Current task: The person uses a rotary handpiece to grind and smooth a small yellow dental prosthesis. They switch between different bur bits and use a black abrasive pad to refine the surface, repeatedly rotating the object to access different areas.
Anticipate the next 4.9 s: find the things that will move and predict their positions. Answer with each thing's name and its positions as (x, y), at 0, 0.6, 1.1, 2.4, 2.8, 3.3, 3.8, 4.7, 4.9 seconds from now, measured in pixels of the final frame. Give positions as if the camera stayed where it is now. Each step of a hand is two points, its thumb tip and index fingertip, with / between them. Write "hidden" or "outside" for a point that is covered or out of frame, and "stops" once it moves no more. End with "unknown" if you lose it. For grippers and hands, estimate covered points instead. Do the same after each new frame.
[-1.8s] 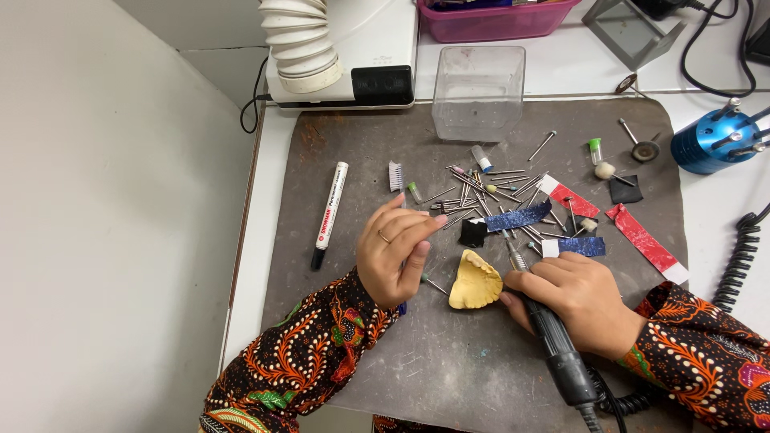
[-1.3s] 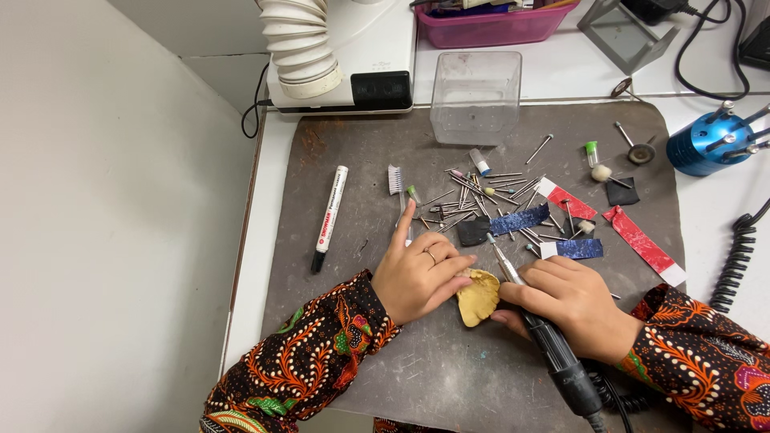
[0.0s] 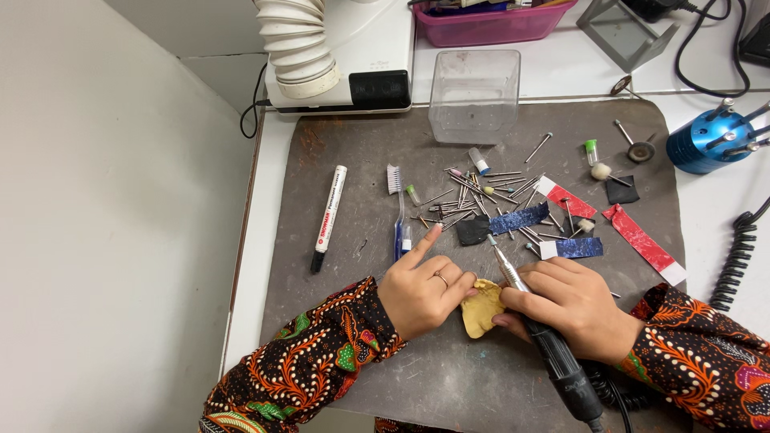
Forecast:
left hand: (473, 292)/(470, 273) (478, 313)/(448, 293) (473, 315)/(443, 312) (475, 297)/(451, 288) (476, 300)/(451, 291) (476, 296)/(449, 287) (488, 315)/(454, 305) (483, 319)/(457, 301) (474, 310)/(459, 290)
right hand: (499, 319)/(504, 296) (498, 331)/(501, 302) (499, 336)/(502, 307) (498, 325)/(504, 299) (499, 326)/(506, 299) (500, 323)/(506, 298) (501, 323)/(506, 298) (501, 336)/(502, 311) (499, 334)/(503, 310)

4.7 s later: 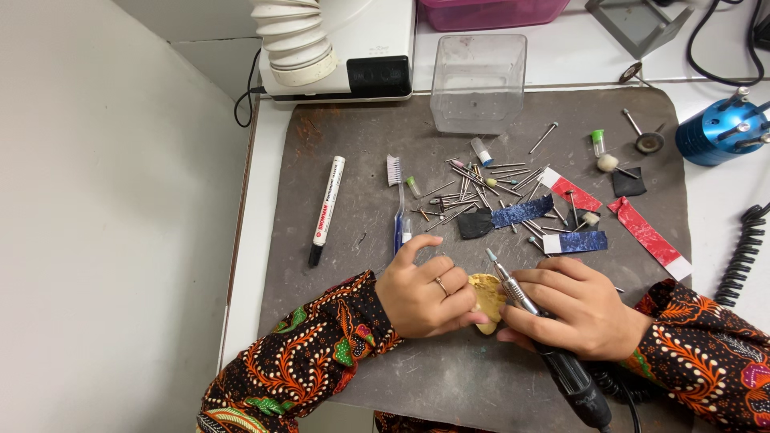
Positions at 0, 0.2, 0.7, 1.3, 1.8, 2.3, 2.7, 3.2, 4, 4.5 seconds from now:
yellow dental cast: (486, 301) (484, 304) (483, 303) (484, 304) (483, 305) (479, 307) (473, 315) (477, 310) (474, 292) (474, 294)
black and silver rotary handpiece: (555, 354) (557, 354) (555, 350) (558, 344) (559, 339) (565, 326) (550, 322) (532, 312) stops
left hand: (484, 317)/(458, 298) (475, 308)/(460, 287) (472, 326)/(456, 292) (471, 293)/(483, 264) (469, 291)/(479, 263) (456, 286)/(460, 270) (457, 315)/(456, 280) (472, 345)/(470, 275) (480, 322)/(449, 273) (479, 326)/(464, 272)
right hand: (502, 334)/(505, 310) (501, 332)/(506, 308) (502, 331)/(507, 305) (504, 324)/(510, 298) (503, 315)/(509, 289) (510, 297)/(519, 275) (538, 285)/(509, 268) (534, 285)/(502, 265) (548, 295)/(530, 270) (543, 293)/(537, 273)

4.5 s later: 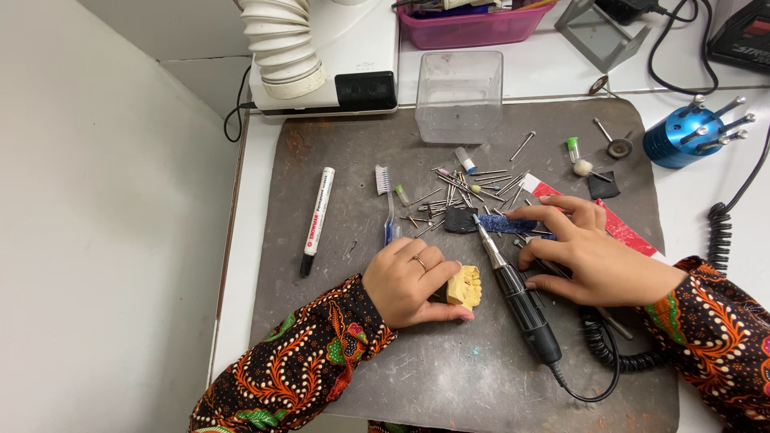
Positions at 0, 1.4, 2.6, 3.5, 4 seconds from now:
black abrasive pad: (461, 220) (461, 220) (461, 220) (481, 249) (493, 265)
blue strip with white tab: (505, 224) (505, 224) (505, 224) (489, 224) (495, 222)
left hand: (470, 318)/(454, 266) (466, 318)/(473, 273) (464, 301)/(456, 256) (463, 306)/(461, 263) (459, 295)/(459, 259)
right hand: (530, 286)/(523, 266) (504, 326)/(511, 314) (500, 275)/(487, 246) (512, 253)/(508, 247) (506, 272)/(503, 273)

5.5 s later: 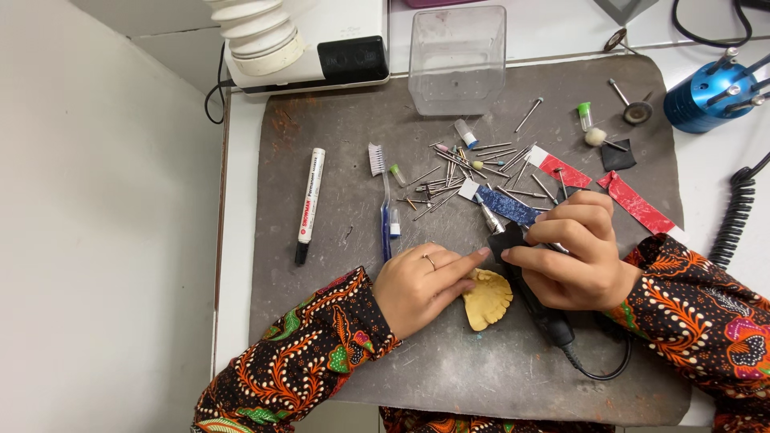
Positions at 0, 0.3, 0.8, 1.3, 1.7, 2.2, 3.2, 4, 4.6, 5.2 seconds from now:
yellow dental cast: (487, 300) (487, 299) (488, 298) (488, 299) (488, 299) (484, 269) (492, 284) (486, 289) (479, 292) (484, 299)
black abrasive pad: (507, 243) (507, 244) (505, 244) (494, 236) (487, 239) hidden hidden (498, 234) (491, 237) (480, 252)
left hand: (470, 289)/(486, 249) (471, 290)/(486, 252) (470, 283)/(465, 273) (474, 288)/(470, 268) (471, 295)/(468, 269) (459, 282)/(468, 259) (475, 306)/(473, 290) (473, 298)/(463, 269) (467, 278)/(463, 263) (472, 290)/(461, 273)
right hand: (523, 259)/(509, 254) (522, 259)/(509, 254) (519, 259)/(507, 257) (519, 251)/(503, 244) (508, 265)/(494, 249) (499, 281)/(492, 250) (497, 292)/(504, 260) (507, 277)/(504, 246) (508, 258)/(495, 248) (500, 273)/(484, 262)

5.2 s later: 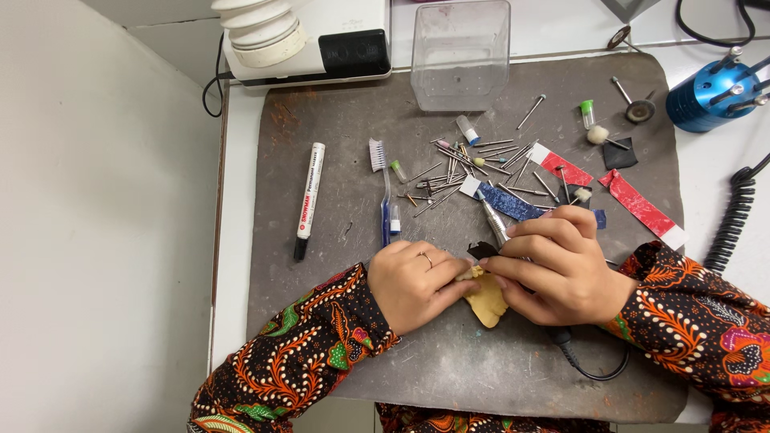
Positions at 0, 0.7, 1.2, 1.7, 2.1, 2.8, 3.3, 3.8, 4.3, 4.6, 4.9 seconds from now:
black abrasive pad: (482, 251) (475, 261) (475, 262) (473, 268) (473, 271) (478, 276) stops
left hand: (473, 289)/(463, 272) (468, 293)/(453, 275) (466, 294)/(452, 275) (472, 302)/(449, 279) (459, 289)/(450, 269) (457, 280)/(449, 272) (459, 282)/(449, 272) (459, 280)/(451, 268) (458, 281)/(451, 270) (460, 283)/(454, 271) (461, 292)/(456, 278)
right hand: (502, 273)/(486, 261) (495, 291)/(472, 272) (494, 296)/(470, 274) (495, 298)/(473, 280) (498, 277)/(475, 255) (496, 286)/(478, 272) (492, 287)/(476, 275) (493, 291)/(472, 274) (495, 292)/(471, 274) (495, 293)/(471, 273) (497, 278)/(472, 258)

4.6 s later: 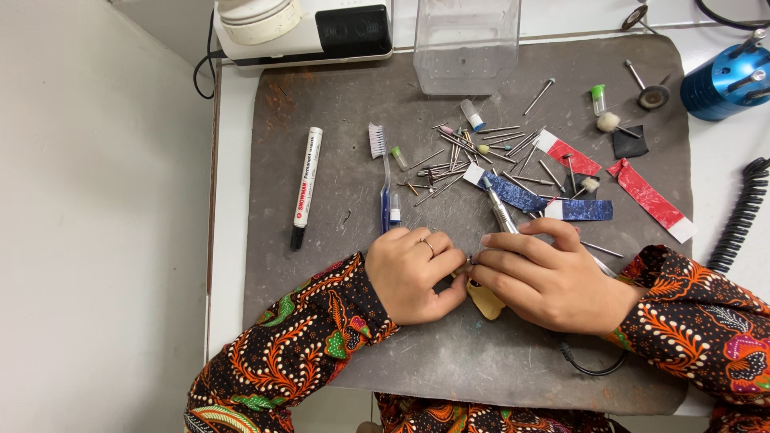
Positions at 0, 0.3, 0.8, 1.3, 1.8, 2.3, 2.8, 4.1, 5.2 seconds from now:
yellow dental cast: (486, 296) (488, 294) (489, 291) (484, 295) (485, 268) (486, 273) (484, 273) (488, 281) (491, 273)
black abrasive pad: (478, 274) (478, 275) (477, 277) (486, 272) (492, 287) (506, 285) (506, 292) (496, 249) (486, 269)
small ivory dental crown: hidden hidden hidden (472, 264) (476, 270) hidden hidden (467, 248) hidden
left hand: (461, 276)/(456, 264) (463, 286)/(458, 271) (463, 283)/(452, 274) (468, 279)/(457, 251) (461, 276)/(469, 248) (463, 283)/(471, 262) (465, 284)/(473, 270) (465, 267)/(472, 244) (464, 270)/(471, 247)
right hand: (497, 286)/(473, 266) (499, 271)/(474, 251) (496, 259)/(483, 246) (502, 259)/(487, 247) (497, 287)/(483, 234) (482, 283)/(480, 248) (484, 288)/(479, 255) (513, 248)/(492, 227) (494, 257)/(481, 238)

